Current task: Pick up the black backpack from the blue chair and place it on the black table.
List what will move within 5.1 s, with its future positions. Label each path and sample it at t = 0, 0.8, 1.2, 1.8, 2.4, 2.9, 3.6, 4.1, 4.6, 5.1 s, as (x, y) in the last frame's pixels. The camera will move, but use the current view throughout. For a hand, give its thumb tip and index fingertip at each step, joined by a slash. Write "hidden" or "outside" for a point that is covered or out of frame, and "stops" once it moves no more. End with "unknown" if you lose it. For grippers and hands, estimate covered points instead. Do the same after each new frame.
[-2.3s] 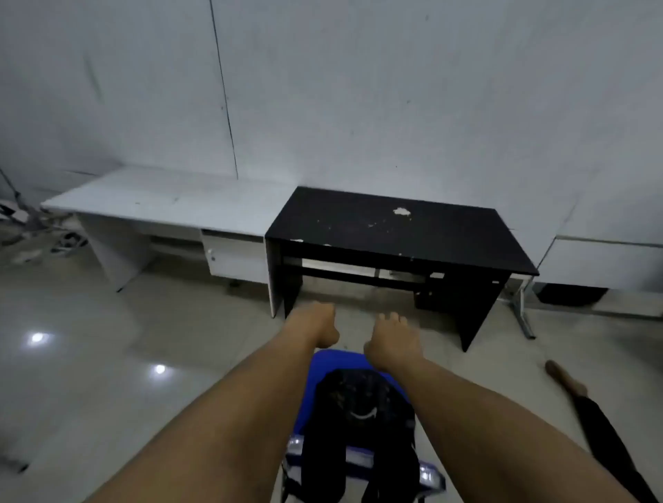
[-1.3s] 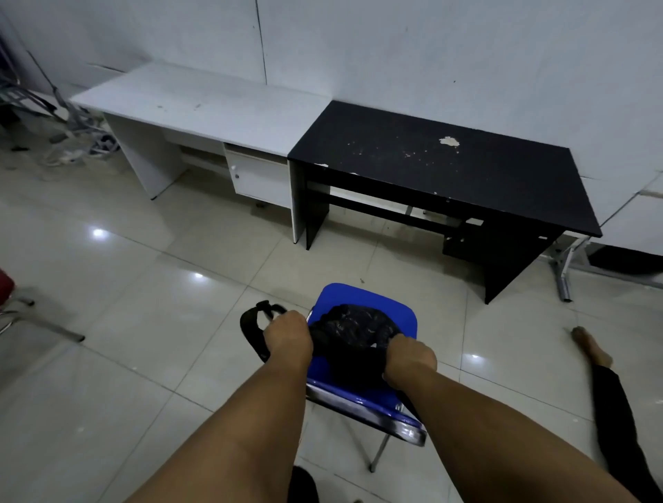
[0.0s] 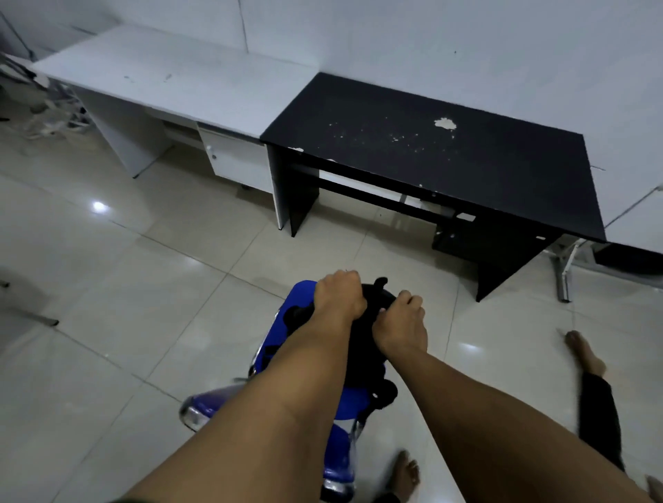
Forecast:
black camouflage Nike backpack: (360, 342) (438, 268) (456, 219) (519, 134) (541, 124) (550, 121) (534, 133) (524, 140) stops
left hand: (357, 295)/(351, 285) (468, 191)/(453, 198) (441, 161)/(432, 162) (550, 27)/(543, 42) outside/(576, 12) outside/(590, 14) (584, 10)/(569, 16) (589, 54)/(571, 33) (566, 67)/(569, 34) (583, 51)/(579, 45)
right hand: (383, 307)/(399, 300) (479, 238)/(474, 238) (521, 156)/(513, 157) (602, 42)/(610, 48) (633, 16)/(630, 21) (635, 24)/(633, 26) (617, 26)/(625, 31) (606, 34)/(627, 34) (600, 49)/(604, 46) (601, 45)/(602, 44)

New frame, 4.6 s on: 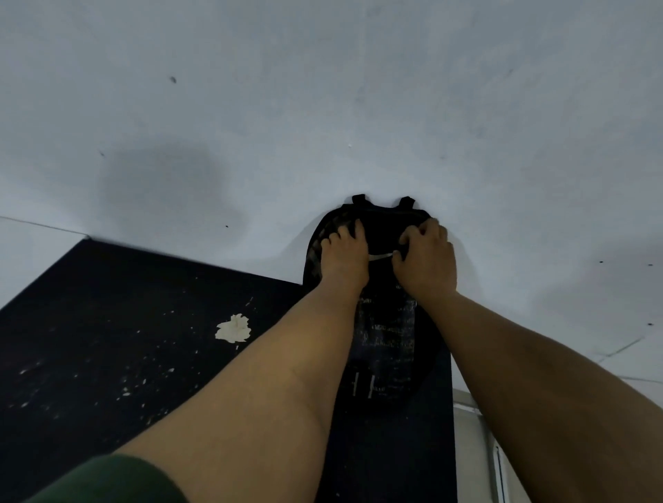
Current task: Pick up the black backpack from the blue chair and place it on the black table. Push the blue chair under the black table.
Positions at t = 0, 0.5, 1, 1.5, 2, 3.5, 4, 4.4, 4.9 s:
left hand: (361, 272)/(353, 220) (363, 267)/(359, 252) (321, 357)/(311, 358) outside outside unknown
right hand: (399, 254)/(405, 247) (386, 264)/(391, 256) (341, 362)/(345, 359) outside outside unknown

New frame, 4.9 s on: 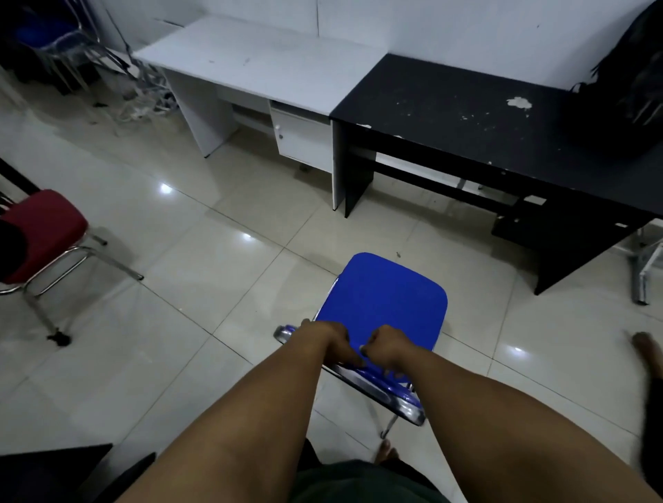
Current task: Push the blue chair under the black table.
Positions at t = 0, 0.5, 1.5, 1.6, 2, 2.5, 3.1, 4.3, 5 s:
blue chair with chrome frame: (375, 322) (369, 326) (374, 317) (376, 313) (380, 302) (387, 282) (393, 250) (412, 198) (418, 181)
left hand: (367, 363)/(344, 344) (312, 365)/(338, 345) (322, 347)/(345, 328) (327, 342)/(349, 324) (337, 328)/(356, 309) (356, 299)/(373, 283) (372, 252)/(387, 241) (403, 178)/(416, 171) (411, 140)/(424, 136)
right hand: (361, 348)/(373, 353) (360, 344)/(364, 354) (372, 368)/(369, 359) (376, 361)/(373, 352) (381, 341)/(380, 334) (395, 310)/(396, 305) (407, 262)/(410, 258) (428, 182)/(433, 183) (433, 147)/(438, 146)

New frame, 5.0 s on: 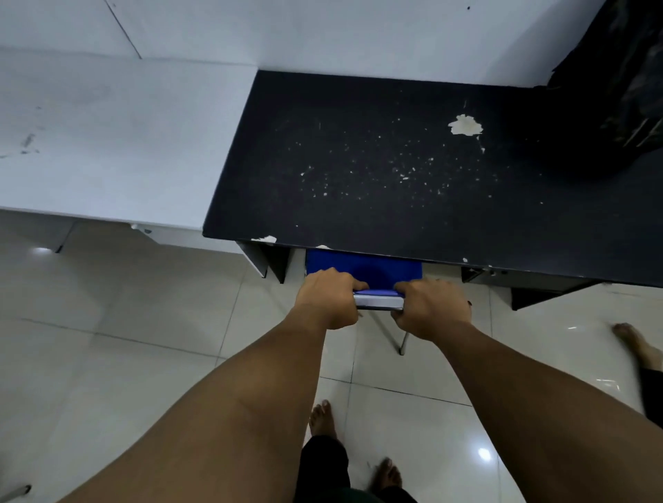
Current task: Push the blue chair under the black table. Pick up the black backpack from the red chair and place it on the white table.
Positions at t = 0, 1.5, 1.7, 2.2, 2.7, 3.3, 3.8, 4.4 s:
blue chair with chrome frame: (368, 282) (362, 263) (360, 266) (360, 280) (368, 238) stops
left hand: (353, 303)/(368, 279) (343, 262)/(354, 248) (338, 267)/(353, 252) (336, 281)/(346, 264) (327, 313)/(331, 291) outside/(274, 486) outside outside
right hand: (392, 306)/(397, 297) (372, 271)/(374, 255) (374, 273)/(375, 257) (385, 286)/(382, 270) (375, 313)/(380, 303) outside outside outside

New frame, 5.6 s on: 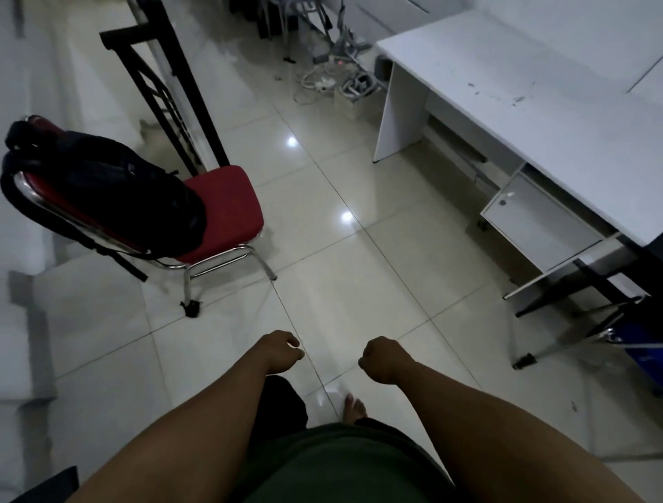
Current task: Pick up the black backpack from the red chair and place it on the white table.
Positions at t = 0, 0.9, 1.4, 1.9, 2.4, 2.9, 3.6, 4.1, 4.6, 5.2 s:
black backpack with small white logo: (116, 197) (116, 197) (116, 197) (116, 197) (116, 197) (116, 197) (120, 186) (127, 182) (134, 182) (153, 188)
left hand: (303, 354)/(297, 346) (236, 252)/(240, 248) (207, 240)/(212, 237) (148, 222)/(152, 224) (120, 235)/(134, 232) (66, 200)/(80, 202) (33, 133)/(46, 127) (38, 129)/(55, 132) (68, 115)/(83, 125) (96, 126)/(119, 120)
right hand: (364, 360)/(375, 368) (270, 275)/(280, 281) (244, 265)/(247, 269) (162, 256)/(163, 269) (137, 276)/(131, 279) (86, 242)/(89, 253) (35, 184)/(24, 180) (33, 156)/(35, 162) (63, 158)/(61, 152) (105, 145)/(103, 156)

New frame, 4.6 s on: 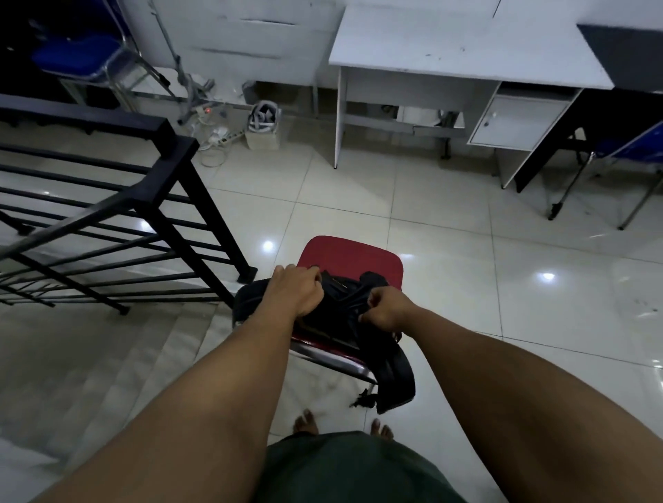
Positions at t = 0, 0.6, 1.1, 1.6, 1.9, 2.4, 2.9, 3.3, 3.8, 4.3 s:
black backpack with small white logo: (337, 309) (346, 299) (355, 310) (402, 278) (445, 268) (500, 233) (517, 207) (544, 158) (583, 135) (613, 87)
left hand: (313, 279)/(316, 280) (320, 272)/(332, 247) (342, 273)/(349, 266) (418, 230)/(417, 222) (472, 207)/(465, 210) (527, 156)/(517, 166) (523, 128)/(521, 134) (569, 79)/(568, 83) (614, 49)/(613, 50) (643, 1)/(640, 3)
right hand: (363, 320)/(374, 311) (371, 275)/(382, 285) (385, 279)/(393, 284) (421, 265)/(432, 266) (459, 248)/(473, 221) (563, 183)/(555, 177) (589, 142)/(570, 135) (624, 103)/(612, 91) outside/(649, 58) outside

